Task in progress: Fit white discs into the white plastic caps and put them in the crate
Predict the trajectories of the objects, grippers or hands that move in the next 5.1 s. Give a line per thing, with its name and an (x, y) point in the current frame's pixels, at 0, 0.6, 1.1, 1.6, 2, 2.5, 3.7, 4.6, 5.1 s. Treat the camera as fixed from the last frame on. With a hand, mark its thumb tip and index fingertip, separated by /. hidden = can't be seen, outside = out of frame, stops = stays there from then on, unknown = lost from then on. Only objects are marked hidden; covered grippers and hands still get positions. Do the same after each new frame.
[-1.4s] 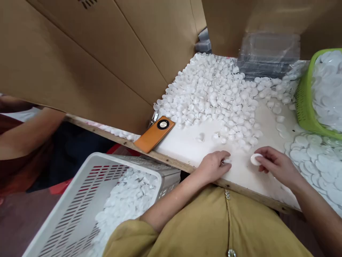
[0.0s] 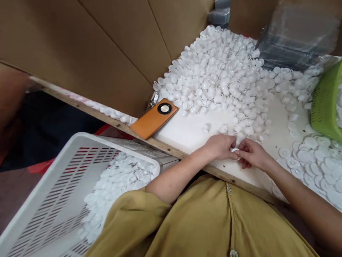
white plastic disc: (235, 152) (132, 172) hidden hidden hidden hidden hidden hidden hidden
white plastic disc: hidden hidden hidden hidden (254, 160) (250, 160) (231, 152) (145, 169) hidden
white plastic cap: (223, 128) (223, 128) (223, 128) (229, 140) (235, 150) (231, 145) hidden hidden hidden
white plastic cap: (206, 128) (206, 128) (206, 128) (206, 128) (206, 128) (206, 128) (206, 128) (206, 128) (218, 139)
left hand: (236, 158)/(232, 149) (140, 175)/(140, 169) (129, 164)/(123, 166) (222, 134)/(227, 127) (235, 160)/(240, 146) (230, 150)/(237, 143) (231, 158)/(230, 152) (149, 172)/(143, 171) (206, 128)/(200, 122)
right hand: (232, 151)/(241, 149) (284, 152)/(285, 149) (285, 155)/(286, 153) (293, 152)/(289, 151) (255, 160)/(253, 159) (251, 159)/(251, 161) (229, 150)/(237, 151) (276, 161)/(279, 160) (268, 160)/(268, 158)

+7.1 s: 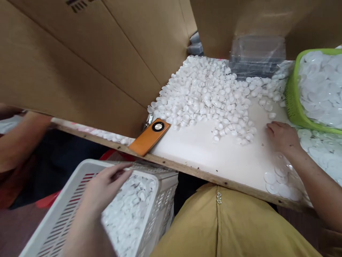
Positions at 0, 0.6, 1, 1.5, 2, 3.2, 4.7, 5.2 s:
white plastic disc: hidden (266, 138) (228, 154) (225, 153) (219, 152) hidden hidden hidden
white plastic cap: hidden (221, 143) (219, 151) (219, 151) hidden hidden hidden hidden
left hand: (136, 170)/(135, 168) (223, 148)/(224, 142) (220, 154)/(221, 149) (219, 154)/(220, 150) (219, 158)/(219, 154) (160, 160)/(160, 156) (231, 158)/(230, 155) (232, 158)/(228, 152)
right hand: (268, 129)/(266, 128) (262, 137)/(268, 138) (228, 152)/(234, 153) (224, 151)/(229, 152) (216, 151)/(223, 150) (266, 122)/(263, 119) (229, 153)/(235, 154) (228, 153)/(234, 151)

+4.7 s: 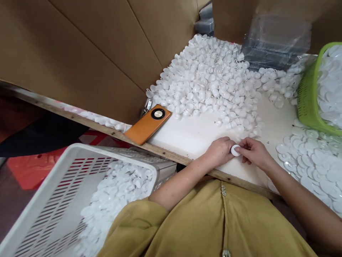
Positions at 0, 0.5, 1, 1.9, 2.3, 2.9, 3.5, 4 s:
white plastic disc: hidden hidden hidden (263, 151) (245, 149) (234, 147) (231, 147) hidden
white plastic cap: hidden hidden hidden (241, 136) (234, 146) hidden hidden hidden
left hand: (236, 153)/(234, 150) (237, 154)/(233, 147) (116, 188)/(109, 187) (239, 140)/(243, 134) (236, 151)/(234, 146) (235, 153)/(233, 147) (230, 150)/(229, 145) (142, 163)/(139, 162)
right hand: (234, 149)/(240, 149) (233, 148)/(239, 146) (281, 147)/(284, 147) (263, 150)/(262, 149) (244, 149)/(248, 150) (232, 146)/(239, 146) (237, 145)/(241, 145) (284, 142)/(284, 144)

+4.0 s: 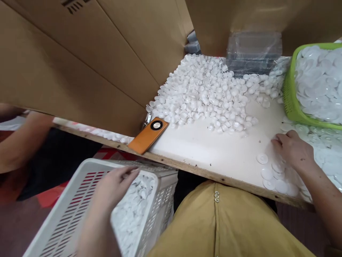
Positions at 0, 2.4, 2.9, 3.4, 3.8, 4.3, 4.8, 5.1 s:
white plastic disc: hidden hidden (261, 147) (247, 145) (220, 148) (233, 152) (217, 151) (217, 150)
white plastic disc: hidden hidden hidden hidden (218, 153) (227, 153) stops
left hand: (142, 171)/(140, 171) (123, 188)/(119, 188) (227, 134)/(231, 131) (220, 154)/(219, 147) (219, 153)/(219, 150) stops
right hand: (275, 140)/(276, 142) (278, 137)/(286, 137) (267, 144)/(266, 144) (248, 145)/(251, 144) (217, 150)/(222, 148) (230, 152)/(235, 153) (213, 149)/(221, 148) (213, 149)/(221, 148)

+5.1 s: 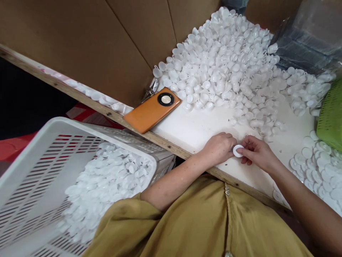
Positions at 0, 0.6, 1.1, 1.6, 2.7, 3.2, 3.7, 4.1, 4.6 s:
white plastic disc: (238, 151) (237, 151) (237, 151) (238, 152) (237, 151) (236, 149) (146, 155) hidden hidden
left hand: (237, 153)/(234, 149) (237, 151)/(233, 150) (237, 151)/(233, 150) (235, 151)/(233, 150) (238, 154)/(233, 151) (238, 155)/(235, 149) (152, 165)/(150, 155) (158, 155)/(156, 152) (254, 138)/(259, 133)
right hand: (236, 149)/(243, 149) (234, 149)/(242, 150) (233, 150)/(241, 149) (236, 150)/(243, 150) (234, 149)/(242, 149) (232, 149)/(242, 147) (260, 154)/(260, 153) (248, 157)/(247, 154) (259, 152)/(256, 150)

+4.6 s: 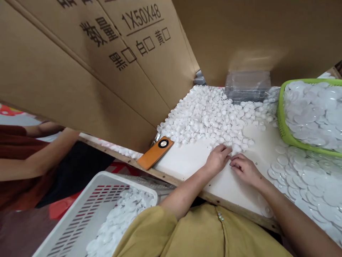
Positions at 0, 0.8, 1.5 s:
white plastic disc: (224, 169) (219, 164) (219, 162)
left hand: (228, 156)/(232, 151) (222, 168)/(221, 165) (221, 168)/(220, 164)
right hand: (234, 167)/(230, 166) (218, 163)/(223, 163) (217, 163)/(223, 161)

